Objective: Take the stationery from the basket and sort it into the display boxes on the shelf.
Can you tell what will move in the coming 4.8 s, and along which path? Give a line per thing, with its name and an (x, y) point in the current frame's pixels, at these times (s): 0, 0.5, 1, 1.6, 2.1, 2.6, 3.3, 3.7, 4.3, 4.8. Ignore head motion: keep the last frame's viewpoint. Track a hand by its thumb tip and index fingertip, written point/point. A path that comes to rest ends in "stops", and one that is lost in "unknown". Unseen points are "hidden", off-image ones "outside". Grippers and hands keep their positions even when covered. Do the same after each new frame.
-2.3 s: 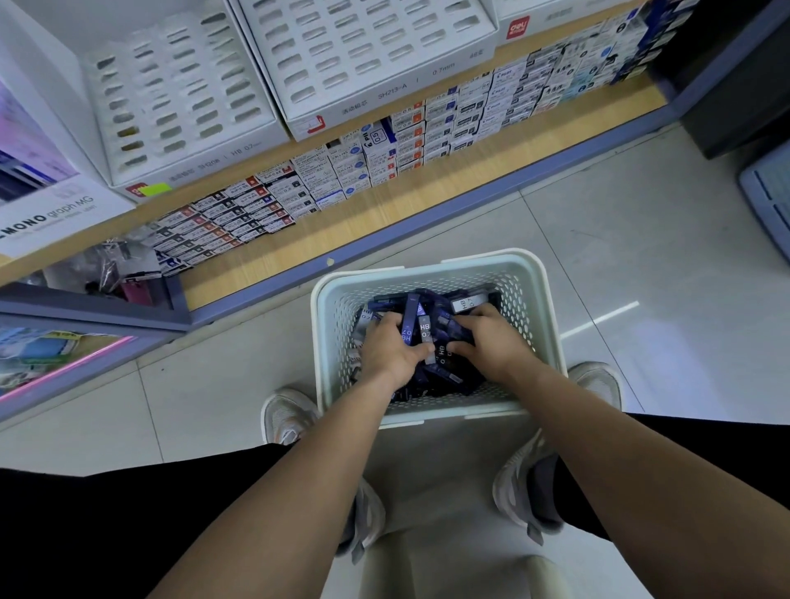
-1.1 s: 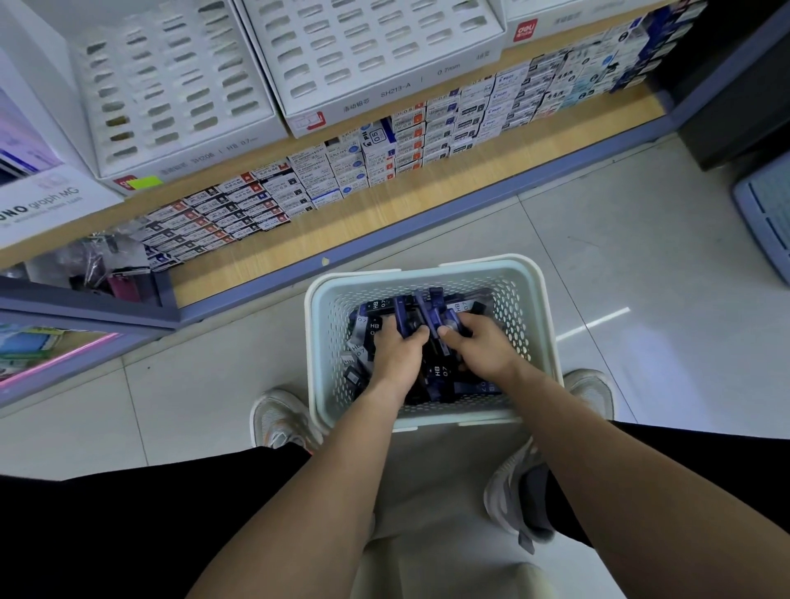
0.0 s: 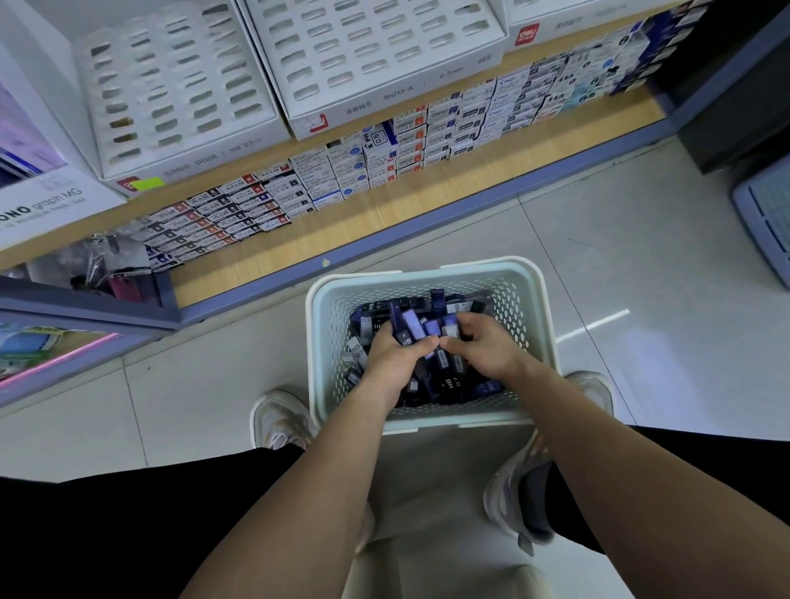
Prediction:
translucent grey pencil lead case: (462, 306) (462, 306) (462, 306) (462, 306) (437, 317) (458, 313) (453, 323) (462, 315) (443, 324) (453, 332)
translucent grey pencil lead case: hidden hidden hidden hidden hidden hidden hidden hidden (431, 354) (427, 331)
blue pencil lead case: hidden hidden hidden hidden hidden (378, 315) (375, 316) (417, 319) (411, 322) (403, 300)
left hand: (440, 340)/(427, 327) (433, 344)/(423, 331) (434, 341)/(427, 323) (428, 335)/(424, 327) (424, 335)/(422, 325) (404, 327)/(402, 317) (405, 324)/(401, 320) (436, 341)/(432, 328) (437, 344)/(430, 324) (432, 320)/(427, 301)
right hand: (439, 337)/(436, 332) (428, 345)/(433, 328) (435, 347)/(439, 334) (435, 348)/(438, 334) (442, 316)/(454, 311) (469, 296)/(460, 299) (433, 329)/(447, 320) (430, 321)/(456, 311) (435, 331)/(431, 319) (448, 316)/(438, 313)

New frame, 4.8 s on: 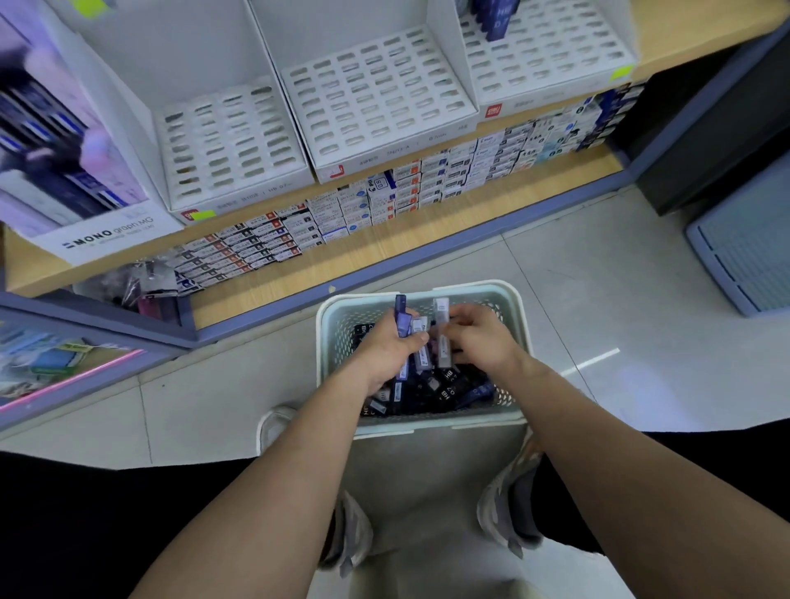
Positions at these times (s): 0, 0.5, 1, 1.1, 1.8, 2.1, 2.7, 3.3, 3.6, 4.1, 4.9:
translucent grey pencil lead case: (442, 331) (452, 337) (525, 282) (533, 280) (490, 166) outside (284, 14) (283, 34) stops
translucent grey pencil lead case: (422, 343) (411, 335) (411, 303) (413, 304) (403, 180) (294, 143) (224, 158) (218, 150) (214, 137) (333, 166) (408, 110)
blue pencil lead case: (404, 343) (393, 340) (375, 308) (377, 313) (373, 207) (282, 178) (236, 195) (232, 190) (228, 181) (321, 201) (339, 181)
blue pencil lead case: (401, 316) (386, 310) (368, 250) (367, 254) (367, 145) (262, 113) (211, 135) (204, 129) (197, 117) (298, 139) (329, 140)
left hand: (426, 333)/(422, 317) (415, 326)/(411, 312) (417, 287)/(419, 254) (421, 286)/(421, 249) (416, 178)/(417, 137) (324, 139)/(312, 93) (264, 158)/(255, 122) (254, 147)/(249, 113) (258, 134)/(239, 93) (355, 159)/(344, 126) (378, 164)/(375, 137)
right hand: (440, 330)/(431, 326) (451, 341)/(439, 337) (520, 244)/(471, 251) (535, 245)/(491, 249) (512, 120)/(522, 94) outside outside (284, 2)/outside (278, 20)/(255, 4) (354, 198)/(344, 110) (419, 148)/(400, 121)

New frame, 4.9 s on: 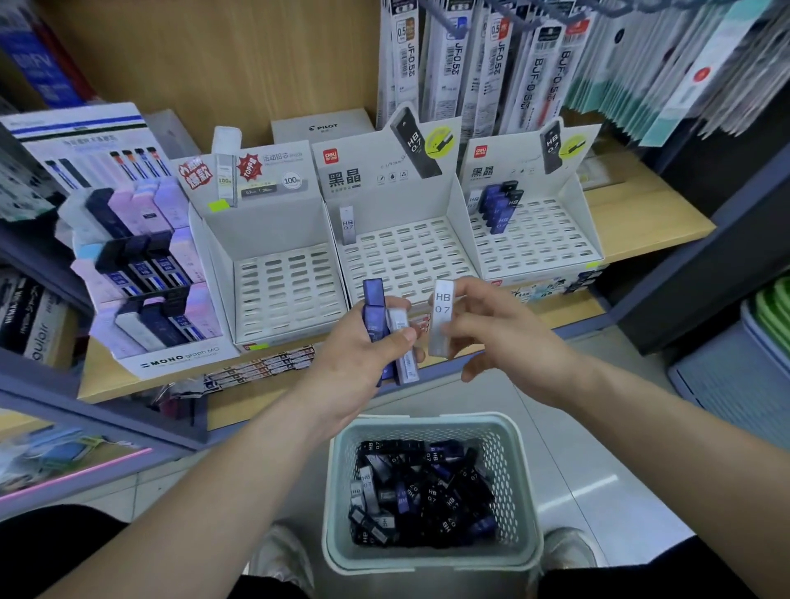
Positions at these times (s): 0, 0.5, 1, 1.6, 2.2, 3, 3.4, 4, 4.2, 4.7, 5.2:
translucent grey pencil lead case: (441, 317) (521, 216) (482, 205) stops
translucent grey pencil lead case: (404, 346) (422, 318) (414, 317) (407, 319) (407, 321) (436, 336) (447, 322) (466, 308) (474, 306) (492, 211) (484, 213)
blue pencil lead case: hidden hidden hidden hidden hidden hidden (433, 335) (431, 331) (425, 331) (417, 324) (407, 320)
blue pencil lead case: (379, 342) (400, 313) (393, 311) (385, 314) (386, 317) (409, 330) (407, 329) (405, 325) (402, 327) (394, 322) (384, 320)
blue pencil lead case: (375, 312) (396, 282) (388, 283) (381, 285) (380, 288) (410, 302) (410, 301) (408, 299) (404, 301) (396, 298) (387, 296)
left hand: (410, 333)/(409, 313) (431, 300)/(430, 281) (423, 300)/(420, 283) (416, 302)/(412, 283) (415, 304)/(411, 286) (442, 321)/(452, 308) (440, 321)/(448, 312) (434, 318)/(440, 306) (429, 319)/(432, 309) (422, 314)/(428, 303) (412, 311)/(419, 302)
right hand: (443, 329)/(431, 312) (530, 203)/(533, 189) (487, 198)/(485, 192) (486, 194)/(479, 188) (485, 198)/(479, 194) (440, 310)/(443, 292) (448, 291)/(441, 289) (456, 284)/(454, 283) (469, 287)/(457, 263) (508, 200)/(507, 194) (496, 202)/(491, 199)

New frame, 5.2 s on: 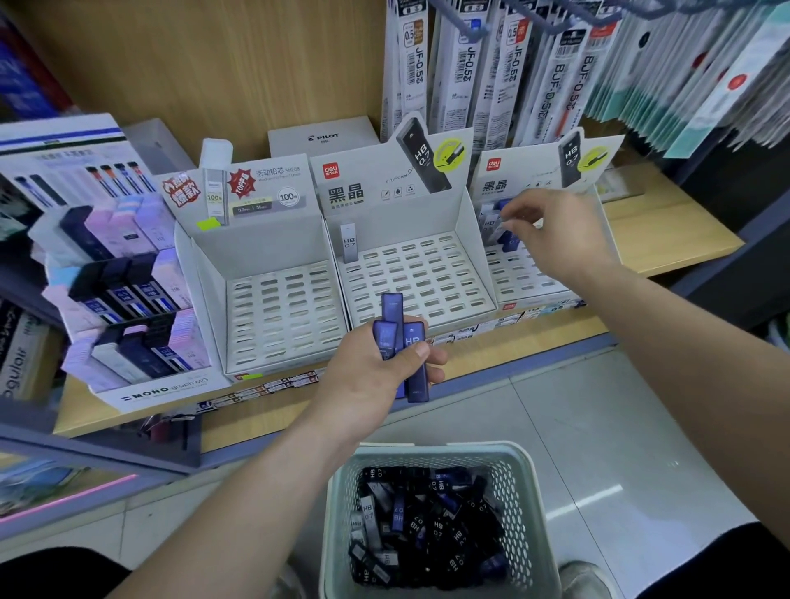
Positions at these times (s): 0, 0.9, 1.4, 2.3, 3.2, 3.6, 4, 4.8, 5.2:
blue pencil lead case: (416, 362) (429, 366) (514, 273) (519, 241) stops
blue pencil lead case: (389, 353) (399, 358) (388, 356) (418, 362) (435, 327) (464, 322) (543, 245) (529, 251) (526, 254)
blue pencil lead case: (393, 326) (406, 329) (392, 331) (410, 340) (402, 346) (403, 340) (413, 356) (414, 347) (416, 343)
left hand: (420, 343)/(427, 333) (436, 347)/(447, 334) (419, 343)/(419, 343) (434, 361)/(443, 346) (423, 336)/(438, 338) (432, 347)/(434, 340) (429, 354)/(442, 347) (426, 353)/(431, 347) (422, 354)/(433, 346)
right hand: (511, 219)/(504, 216) (433, 334)/(431, 313) (534, 249)/(525, 240) (538, 235)/(525, 230) (453, 306)/(454, 303) (476, 307)/(474, 283) (564, 233)/(564, 222) (552, 232)/(539, 226) (533, 244)/(525, 234)

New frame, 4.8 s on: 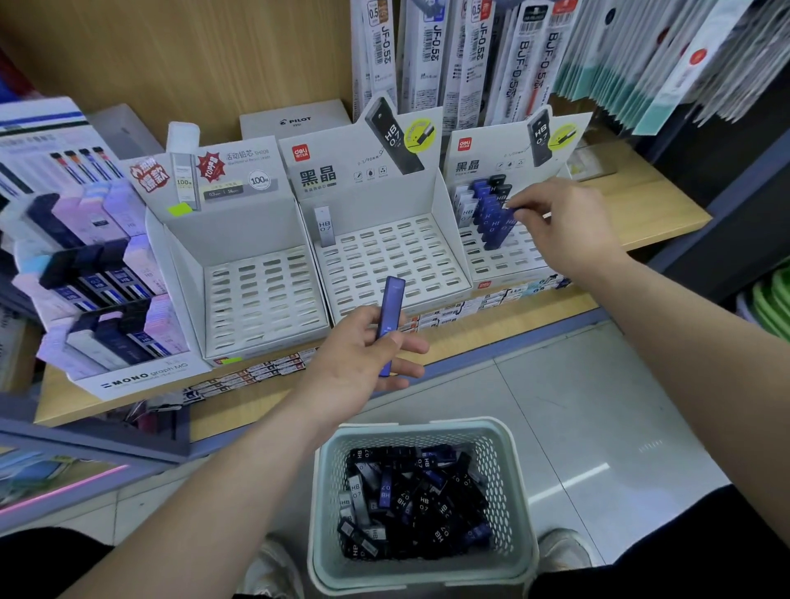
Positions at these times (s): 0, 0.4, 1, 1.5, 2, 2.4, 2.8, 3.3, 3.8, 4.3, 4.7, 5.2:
blue pencil lead case: (389, 325) (391, 322) (394, 305) (386, 317) (405, 292) (465, 219) (370, 199) (347, 221) stops
left hand: (400, 330)/(405, 324) (396, 331)/(407, 323) (388, 319)/(385, 304) (381, 306)/(382, 297) (391, 305)/(390, 289) (369, 302)/(364, 270) (318, 311)/(321, 257) (326, 299)/(326, 252) (331, 320)/(332, 275) (396, 515)/(391, 477) (453, 522)/(418, 462) (467, 548)/(445, 481)
right hand: (522, 210)/(510, 204) (505, 222)/(498, 213) (416, 280)/(424, 284) (401, 301)/(398, 299) (414, 257)/(406, 249) (490, 189)/(485, 178) (386, 179)/(382, 167) (349, 203)/(338, 199) (397, 248)/(397, 227) (512, 468)/(520, 430) (492, 475)/(512, 439) (491, 473)/(508, 454)

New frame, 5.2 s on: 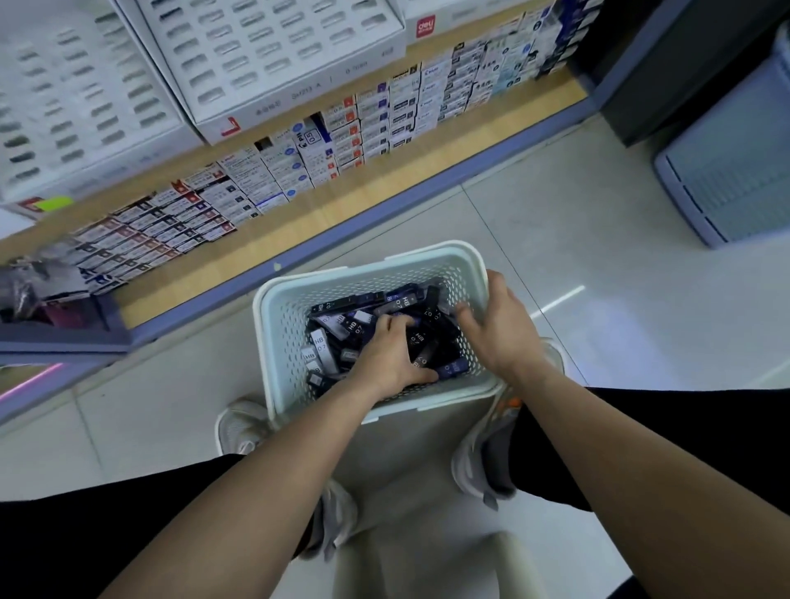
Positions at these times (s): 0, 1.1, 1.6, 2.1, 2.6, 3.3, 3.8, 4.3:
pale green plastic basket: (378, 333) (377, 334) (377, 334) (381, 337) (381, 337) (378, 332) (383, 354) (383, 354)
bunch of black pencil lead cases: hidden (429, 349) (426, 343) (396, 299) (401, 316) (434, 327) (408, 300) (259, 230)
left hand: (439, 375)/(413, 320) (441, 374)/(423, 325) (431, 363)/(422, 331) (417, 321)/(410, 305) (412, 333)/(391, 305) (443, 349)/(435, 312) (427, 321)/(412, 303) (332, 265)/(300, 252)
right hand: (458, 301)/(477, 279) (462, 303)/(478, 294) (462, 303)/(479, 292) (440, 286)/(434, 281) (482, 268)/(470, 260) (467, 295)/(473, 294) (465, 259)/(477, 235) (389, 277)/(392, 274)

